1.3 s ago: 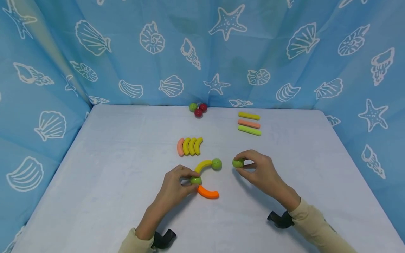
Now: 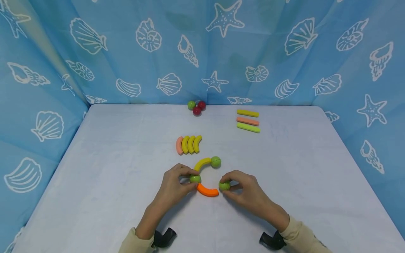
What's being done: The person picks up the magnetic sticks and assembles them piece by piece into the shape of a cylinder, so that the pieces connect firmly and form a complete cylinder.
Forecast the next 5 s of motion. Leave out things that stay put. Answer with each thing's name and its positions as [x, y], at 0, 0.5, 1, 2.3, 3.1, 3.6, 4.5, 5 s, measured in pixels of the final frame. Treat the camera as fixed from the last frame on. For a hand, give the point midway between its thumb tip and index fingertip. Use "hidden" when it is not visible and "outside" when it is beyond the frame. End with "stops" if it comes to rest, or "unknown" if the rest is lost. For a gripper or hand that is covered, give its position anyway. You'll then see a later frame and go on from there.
green magnetic ball: [224, 186] [223, 187] [223, 187] [226, 171] [227, 171] [226, 169] [220, 168] [215, 167]
green magnetic ball: [196, 179] [196, 179] [196, 179] [208, 192] [209, 193] [214, 195] [233, 196] [234, 190]
green magnetic ball: [216, 162] [216, 162] [216, 162] [202, 165] [203, 165] [202, 168] [204, 186] [205, 189]
yellow curved magnetic stick: [202, 162] [202, 162] [202, 162] [197, 173] [199, 183] [202, 186] [216, 200] [220, 198]
orange curved magnetic stick: [208, 192] [208, 192] [208, 192] [223, 187] [224, 188] [226, 186] [231, 175] [228, 170]
left hand: [202, 178] [202, 178] [202, 178] [210, 189] [206, 162] [206, 165] [207, 183] [209, 187]
right hand: [224, 186] [224, 188] [223, 187] [228, 170] [233, 178] [231, 175] [227, 168] [223, 164]

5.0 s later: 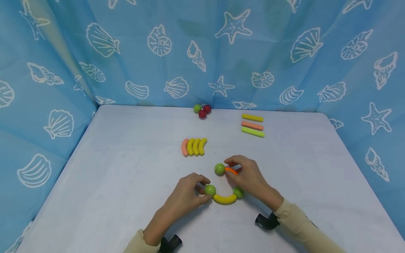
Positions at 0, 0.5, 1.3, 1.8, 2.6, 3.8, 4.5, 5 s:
green magnetic ball: [239, 193] [239, 191] [239, 189] [239, 182] stops
yellow curved magnetic stick: [225, 200] [225, 200] [226, 199] [226, 192] [227, 190] [226, 191] stops
pink curved magnetic stick: [184, 147] [184, 147] [185, 148] [185, 147] [181, 151] [200, 166] [206, 169] [207, 171]
left hand: [214, 188] [201, 165] [189, 142] [189, 143] [188, 147] [207, 161] [211, 164] [213, 168]
right hand: [228, 166] [239, 187] [240, 190] [240, 183] stops

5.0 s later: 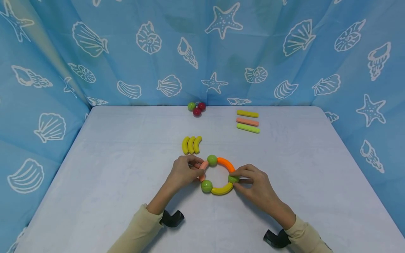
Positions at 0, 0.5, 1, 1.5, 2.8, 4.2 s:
green magnetic ball: [206, 186] [206, 186] [205, 185] [202, 181] stops
left hand: [208, 166] [208, 165] [207, 168] [205, 179] stops
right hand: [233, 179] [234, 179] [233, 181] [230, 181] [250, 143] [247, 129]

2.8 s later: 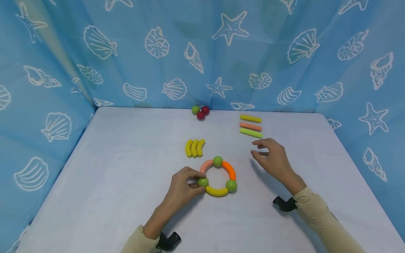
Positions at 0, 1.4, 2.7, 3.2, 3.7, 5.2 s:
lime straight magnetic stick: [251, 133] [250, 134] [247, 125] [247, 127] [243, 131] [223, 144]
right hand: [253, 147] [251, 133] [249, 127] [248, 129] [244, 132] [225, 145]

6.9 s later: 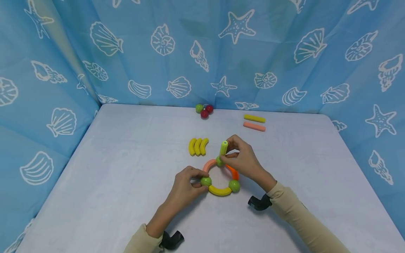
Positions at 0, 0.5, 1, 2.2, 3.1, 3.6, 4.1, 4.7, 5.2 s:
right hand: [225, 151] [225, 152] [236, 147] [250, 135] [254, 128] [251, 125] stops

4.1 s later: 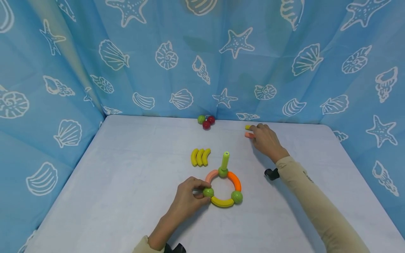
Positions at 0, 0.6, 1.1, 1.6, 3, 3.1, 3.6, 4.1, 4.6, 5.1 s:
pink straight magnetic stick: [251, 136] [251, 136] [252, 136] [253, 138] [254, 152] [253, 153] [251, 158] [250, 161] [246, 165] [237, 170]
right hand: [252, 134] [252, 136] [253, 135] [253, 138] [253, 152] [253, 153] [251, 158] [250, 161] [246, 165] [237, 169]

